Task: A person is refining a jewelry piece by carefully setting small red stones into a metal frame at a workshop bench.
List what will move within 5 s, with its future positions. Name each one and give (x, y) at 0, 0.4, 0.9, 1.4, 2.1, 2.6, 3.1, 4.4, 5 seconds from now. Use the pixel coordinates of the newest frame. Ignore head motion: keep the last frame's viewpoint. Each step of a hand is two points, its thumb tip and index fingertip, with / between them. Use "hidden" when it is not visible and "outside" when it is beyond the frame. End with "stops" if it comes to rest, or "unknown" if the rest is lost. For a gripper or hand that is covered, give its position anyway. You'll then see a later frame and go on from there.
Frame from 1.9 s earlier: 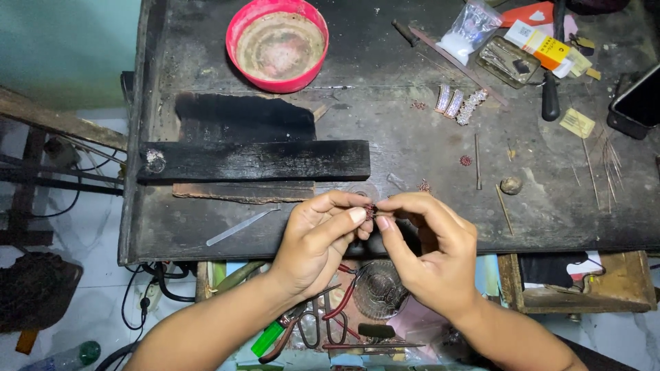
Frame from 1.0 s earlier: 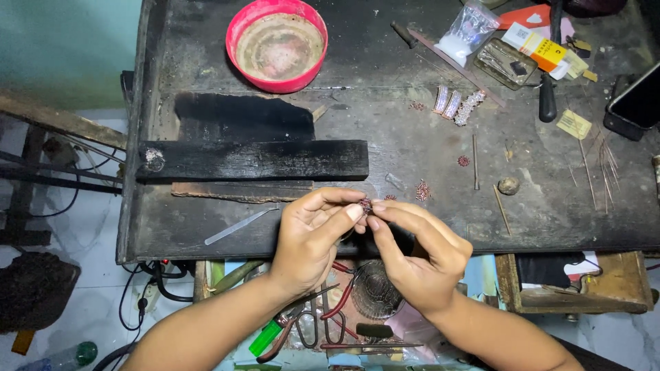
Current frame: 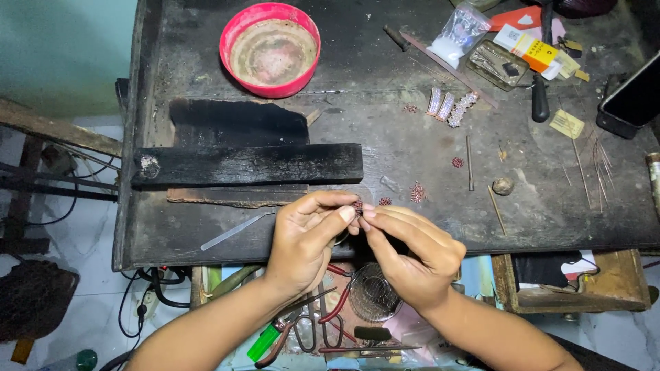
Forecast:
small red beaded jewelry piece: (358, 207) (358, 207) (358, 207) (364, 226) (367, 228) (366, 225) (369, 237) (391, 227) (388, 231)
left hand: (350, 212)/(354, 201) (351, 213)/(355, 202) (351, 213)/(355, 202) (357, 232)/(358, 221) (358, 236)/(358, 236) (357, 233)/(360, 231) (360, 241)/(357, 229) (365, 254)/(383, 230) (368, 250)/(379, 234)
right hand: (366, 221)/(370, 216) (366, 221)/(367, 218) (367, 221)/(368, 218) (369, 240)/(376, 236) (371, 246)/(378, 240) (370, 245)/(375, 237) (375, 235)/(379, 227) (395, 237)/(407, 232) (395, 242)/(400, 233)

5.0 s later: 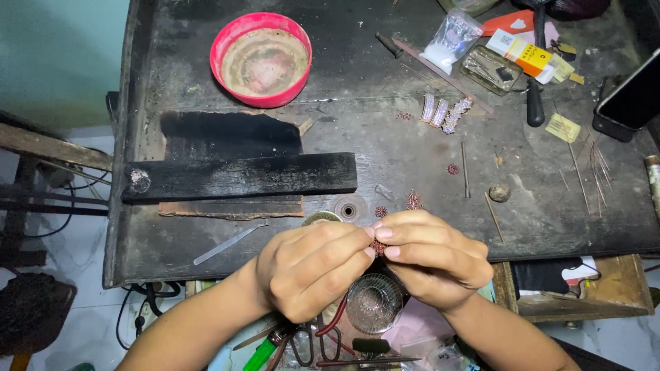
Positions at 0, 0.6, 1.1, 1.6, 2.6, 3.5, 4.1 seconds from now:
right hand: (385, 257)/(391, 249) (385, 257)/(388, 249) (382, 253)/(388, 246) (379, 250)/(387, 246) stops

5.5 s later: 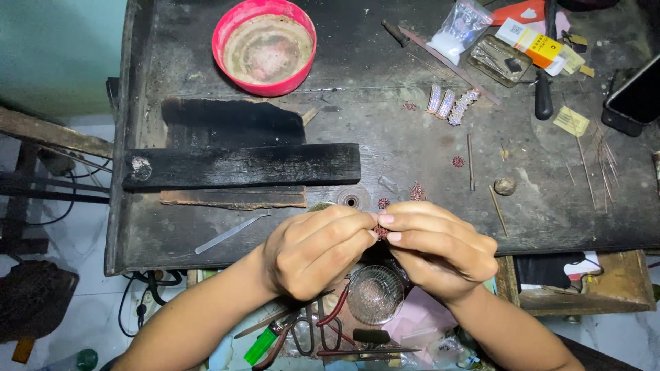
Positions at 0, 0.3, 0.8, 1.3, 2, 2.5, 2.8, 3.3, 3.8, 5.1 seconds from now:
small red beaded jewelry piece: (381, 232) (385, 226) (386, 225) (382, 220) (381, 218) (381, 220) (379, 221) (378, 221) (378, 215) (402, 209)
left hand: (364, 248)/(371, 238) (365, 247)/(374, 234) (372, 240)/(376, 234) (363, 234)/(373, 226) (355, 236)/(374, 224) (357, 238)/(373, 226) (354, 238)/(373, 226) (352, 238)/(371, 226) (357, 223)/(368, 216) (381, 318)/(382, 305)
right hand: (380, 229)/(391, 243) (380, 223)/(393, 235) (380, 223)/(410, 225) (377, 215)/(407, 219) (376, 215)/(399, 222) (375, 220)/(397, 229) (375, 220)/(397, 228) (375, 219)/(397, 230) (375, 211)/(406, 210) (401, 209)/(431, 207)

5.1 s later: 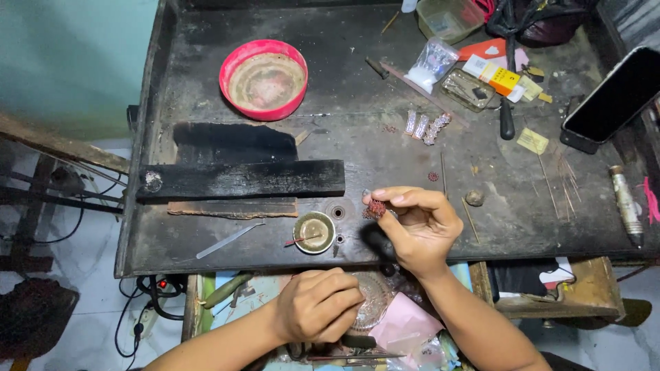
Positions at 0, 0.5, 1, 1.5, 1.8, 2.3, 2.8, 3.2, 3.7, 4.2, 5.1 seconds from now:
small red beaded jewelry piece: (375, 208) (376, 209) (374, 214) (374, 219) (368, 222) (367, 223) (368, 225) (369, 226) (369, 226) (367, 227) (368, 215)
left hand: (358, 304)/(360, 294) (343, 290)/(343, 282) (340, 281)/(336, 279) (339, 276)/(339, 272) (340, 244)/(344, 227) (357, 226)/(361, 218) (360, 230)/(363, 220) (361, 230)/(362, 222) (360, 230)/(363, 222) (359, 230)/(360, 218) (345, 225)/(344, 205)
right hand: (375, 209)/(399, 206) (374, 209)/(395, 205) (373, 215)/(393, 212) (373, 217)/(390, 222) (370, 226)/(383, 226) (377, 231)/(380, 228) (376, 232)/(380, 230) (375, 233)/(380, 231) (375, 232)/(382, 232) (369, 234)/(379, 231) (376, 218)/(382, 221)

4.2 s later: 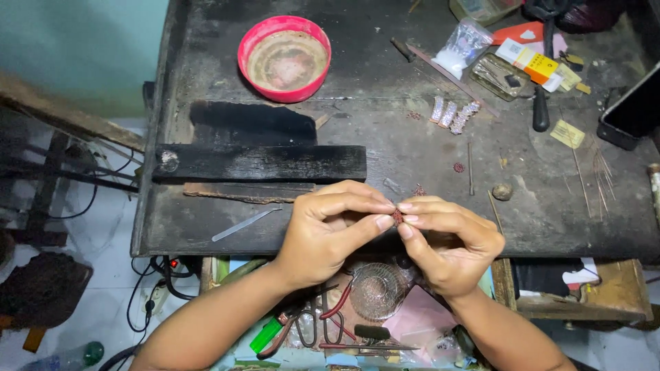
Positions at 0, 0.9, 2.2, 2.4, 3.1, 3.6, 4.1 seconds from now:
small red beaded jewelry piece: (397, 216) (395, 204) (364, 193) (350, 178) (345, 170) (348, 173) (351, 176)
left hand: (390, 220)/(391, 207) (373, 214)/(375, 193) (353, 192)/(360, 191) (338, 180)/(345, 174) (338, 175)/(339, 169) (340, 179)/(338, 168) (345, 181)/(351, 162)
right hand: (397, 224)/(408, 222) (404, 207)/(409, 211) (437, 174)/(443, 181) (443, 168)/(462, 177) (442, 204)/(440, 192) (441, 203)/(432, 193) (394, 201)/(394, 196)

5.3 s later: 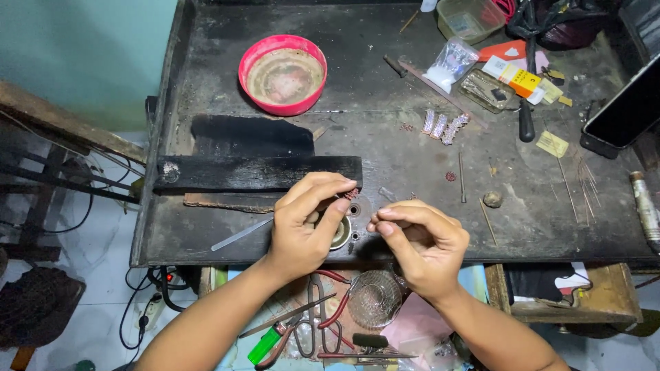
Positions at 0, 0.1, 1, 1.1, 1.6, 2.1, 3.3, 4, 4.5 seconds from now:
small red beaded jewelry piece: (352, 193) (352, 193) (351, 192) (351, 192) (350, 200) (356, 208) (361, 209) stops
left hand: (344, 197)/(353, 186) (343, 197)/(352, 186) (344, 197)/(353, 185) (344, 197)/(353, 186) (344, 203)/(351, 190) (354, 214)/(358, 197) stops

